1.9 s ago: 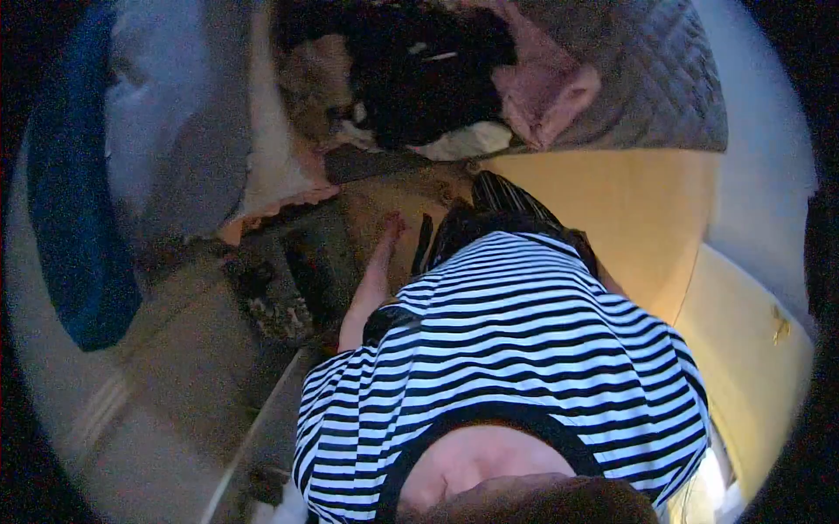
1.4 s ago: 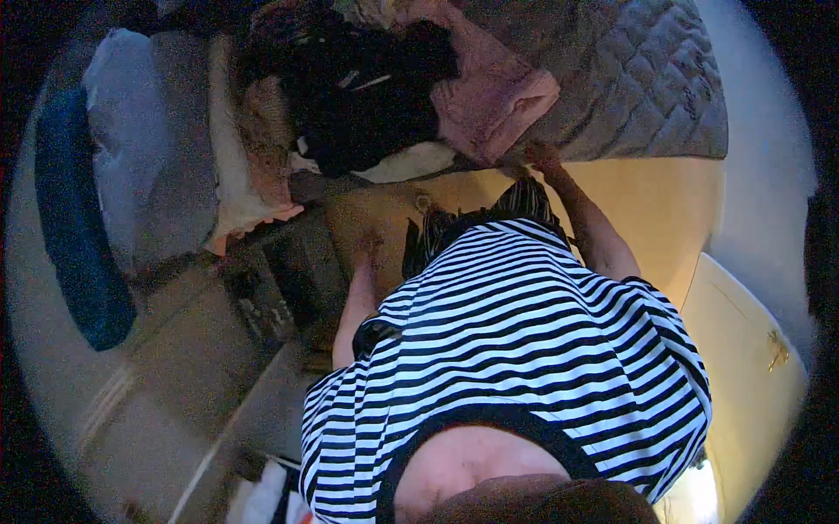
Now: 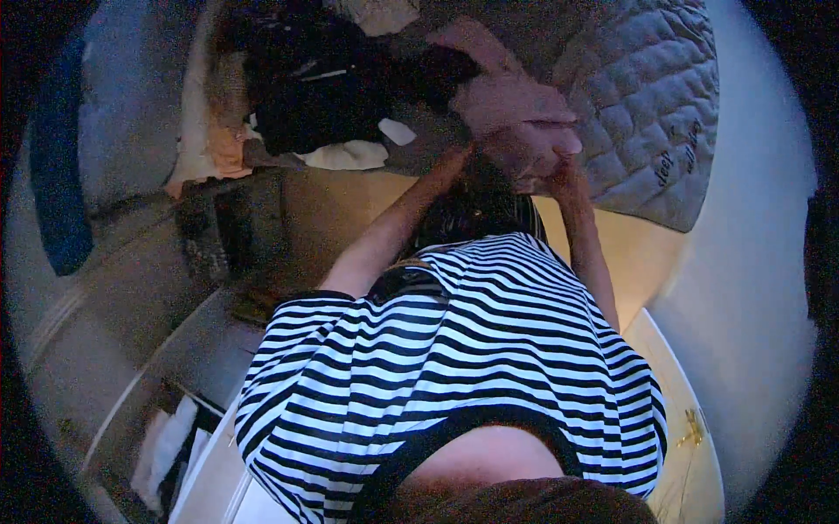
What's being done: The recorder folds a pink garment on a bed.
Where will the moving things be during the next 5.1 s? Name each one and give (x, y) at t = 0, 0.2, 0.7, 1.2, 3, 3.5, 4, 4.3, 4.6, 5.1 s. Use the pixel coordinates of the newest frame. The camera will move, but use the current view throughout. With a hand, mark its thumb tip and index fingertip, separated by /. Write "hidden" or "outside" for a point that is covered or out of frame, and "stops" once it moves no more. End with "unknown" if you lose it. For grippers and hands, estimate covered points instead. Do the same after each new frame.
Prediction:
pink pants: (514, 115) (496, 126) (528, 110) (528, 126) (530, 131) (550, 129) (579, 155) (582, 177) (585, 187) (577, 167)
left hand: (475, 154)/(471, 150) (461, 130)/(482, 130) (503, 52)/(502, 41) (454, 148)/(455, 146) (473, 80)/(487, 85) (477, 92)/(477, 83) (570, 195)/(572, 183) (553, 168)/(555, 153) (553, 148)/(563, 150) (560, 134)/(560, 126)
right hand: (558, 142)/(543, 138) (542, 151)/(526, 146) (569, 174)/(551, 165) (553, 200)/(552, 200) (619, 261)/(618, 253) (706, 285)/(710, 274) (589, 191)/(597, 167) (612, 179)/(600, 164) (619, 196)/(601, 171) (561, 184)/(584, 157)

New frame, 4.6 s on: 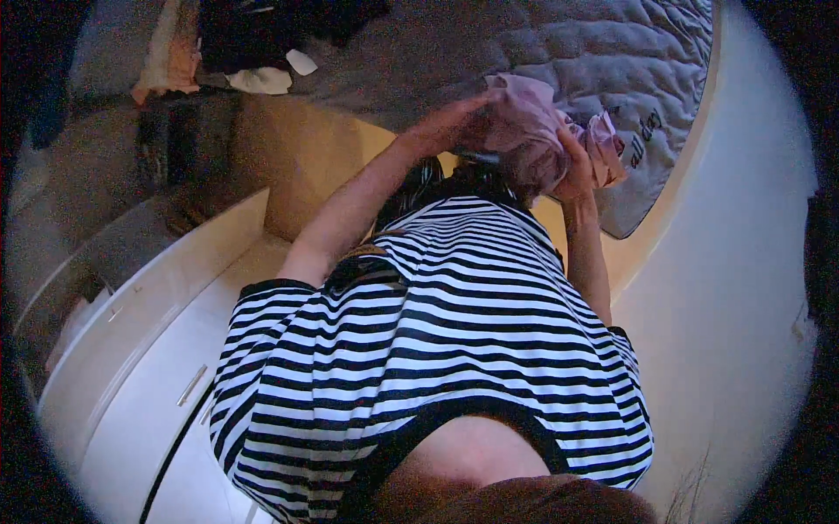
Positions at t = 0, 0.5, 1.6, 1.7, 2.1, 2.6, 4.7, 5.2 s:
pink pants: (531, 131) (517, 114) (505, 140) (503, 137) (528, 156) (516, 84) hidden hidden
left hand: (486, 103)/(498, 102) (488, 88)/(487, 78) (473, 101)/(503, 79) (462, 100)/(491, 88) (474, 128)/(503, 135) (386, 23)/outside unknown
right hand: (568, 131)/(542, 110) (504, 137)/(520, 102) (527, 119)/(523, 79) (530, 106)/(512, 77) (508, 124)/(486, 69) (608, 33)/(594, 27) unknown

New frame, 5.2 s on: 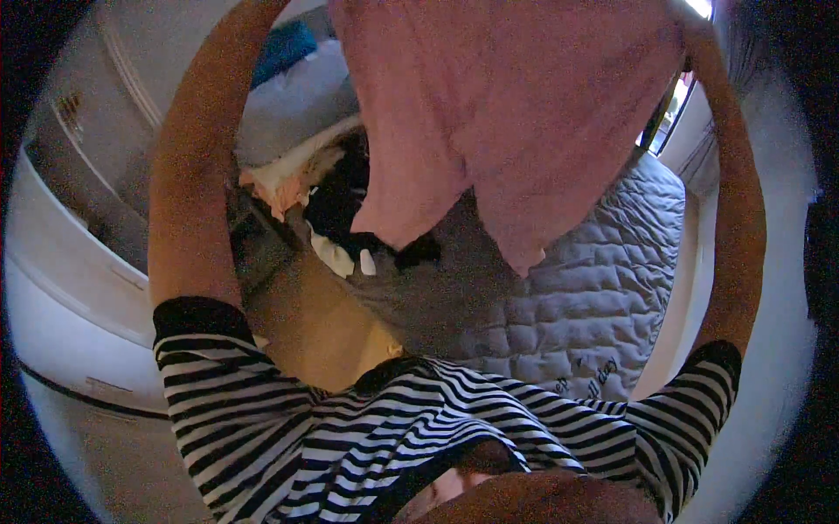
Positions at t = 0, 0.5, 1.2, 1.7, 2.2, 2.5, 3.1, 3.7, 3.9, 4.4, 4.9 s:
pink pants: (505, 105) (538, 161) (536, 231) (500, 257) (486, 245) (478, 253) (496, 250) (440, 172) (428, 153) (417, 157) (414, 162)
left hand: outside (449, 31)/(437, 20) (483, 145)/(489, 148) (521, 187)/(521, 179) (492, 202)/(510, 185) (444, 208)/(485, 181) (463, 188)/(486, 140) (394, 37)/(402, 31) outside outside outside
right hand: (687, 27)/(682, 21) (701, 86)/(694, 74) (634, 177)/(631, 165) (532, 206)/(528, 196) (507, 240)/(509, 220) (511, 230)/(517, 187) (501, 186)/(499, 178) (515, 247)/(509, 247) (499, 254)/(492, 255) (470, 246)/(470, 238) (502, 223)/(487, 219)

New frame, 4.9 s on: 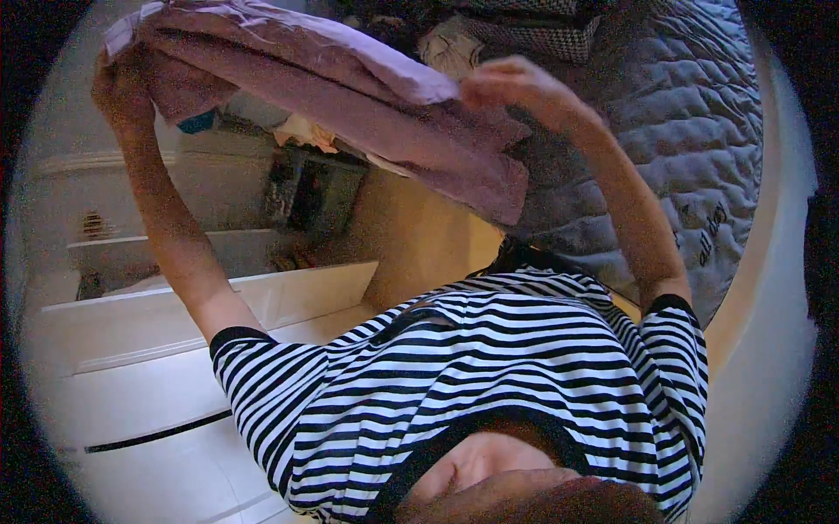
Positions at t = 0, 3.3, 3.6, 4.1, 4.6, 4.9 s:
pink pants: (334, 92) (457, 110) (540, 184) (569, 209) (561, 193) (552, 166)
left hand: (127, 50)/(129, 41) (187, 48)/(181, 36) (387, 107)/(393, 104) (474, 160)/(473, 163) (484, 170)/(485, 172) (479, 149)/(480, 149)
right hand: (478, 88)/(462, 93) (651, 207)/(645, 193) (710, 251)/(707, 239) (614, 166)/(619, 150) (602, 146)/(603, 140) (586, 113)/(589, 107)

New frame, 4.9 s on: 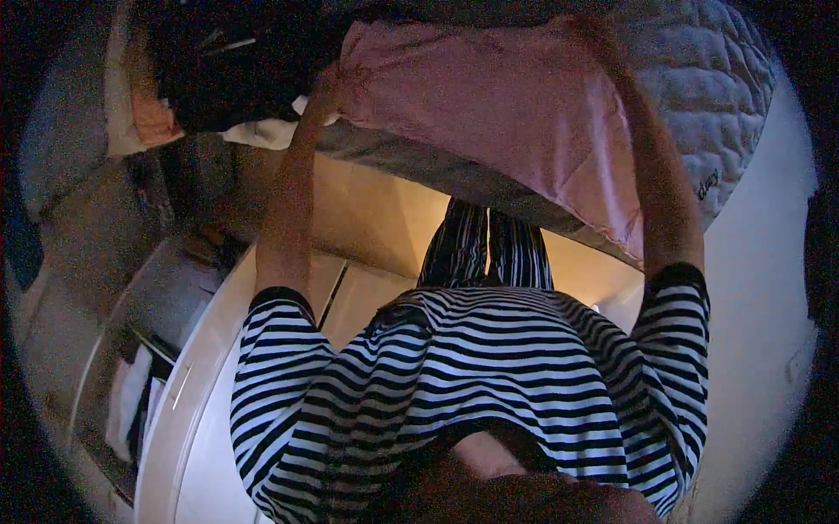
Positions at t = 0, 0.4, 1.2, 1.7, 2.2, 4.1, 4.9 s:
pink pants: (505, 107) (533, 118) (547, 123) (617, 160) (621, 163) (640, 170) (626, 170)
left hand: (369, 86)/(369, 82) (350, 117)/(352, 112) (442, 127)/(438, 122) (663, 192)/(673, 188) (652, 179)/(662, 176) (668, 211)/(667, 201) (670, 176)/(667, 170)
right hand: (566, 30)/(568, 20) (533, 157)/(537, 145) (663, 213)/(657, 213) (653, 207)/(652, 204) (646, 205)/(638, 201) (642, 223)/(651, 213) (635, 226)/(633, 218)

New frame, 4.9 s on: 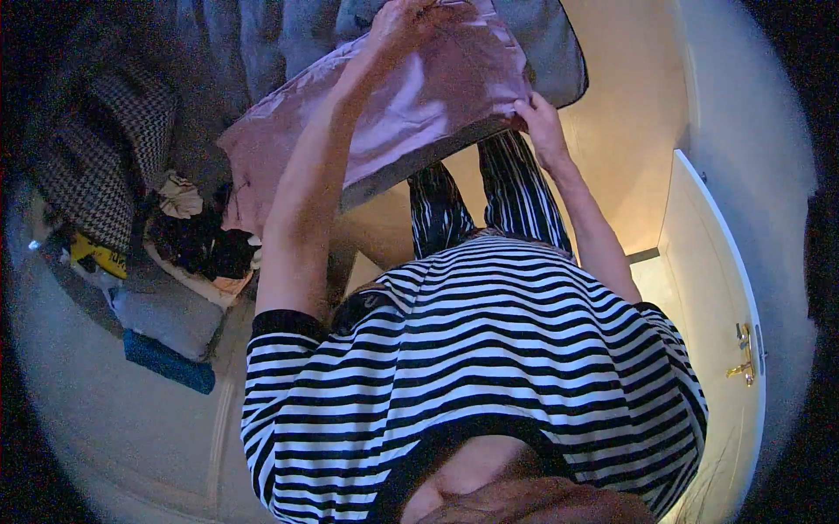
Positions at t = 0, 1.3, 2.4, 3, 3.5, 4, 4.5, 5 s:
pink pants: (380, 105) (358, 126) (348, 147) (350, 133) (332, 139) (342, 134) (357, 125) (362, 125)
left hand: (443, 20)/(435, 20) (502, 8)/outside (267, 106)/(255, 88) (473, 116)/(470, 92) (275, 125)/(254, 116) (269, 121)/(248, 115) (326, 141)/(301, 130) (428, 101)/(412, 79)
right hand: (512, 100)/(509, 91) (508, 46)/(500, 23) (469, 29)/outside (478, 28)/outside (506, 33)/(496, 1) (500, 36)/(493, 5) (491, 33)/(478, 5) (544, 60)/(572, 39)

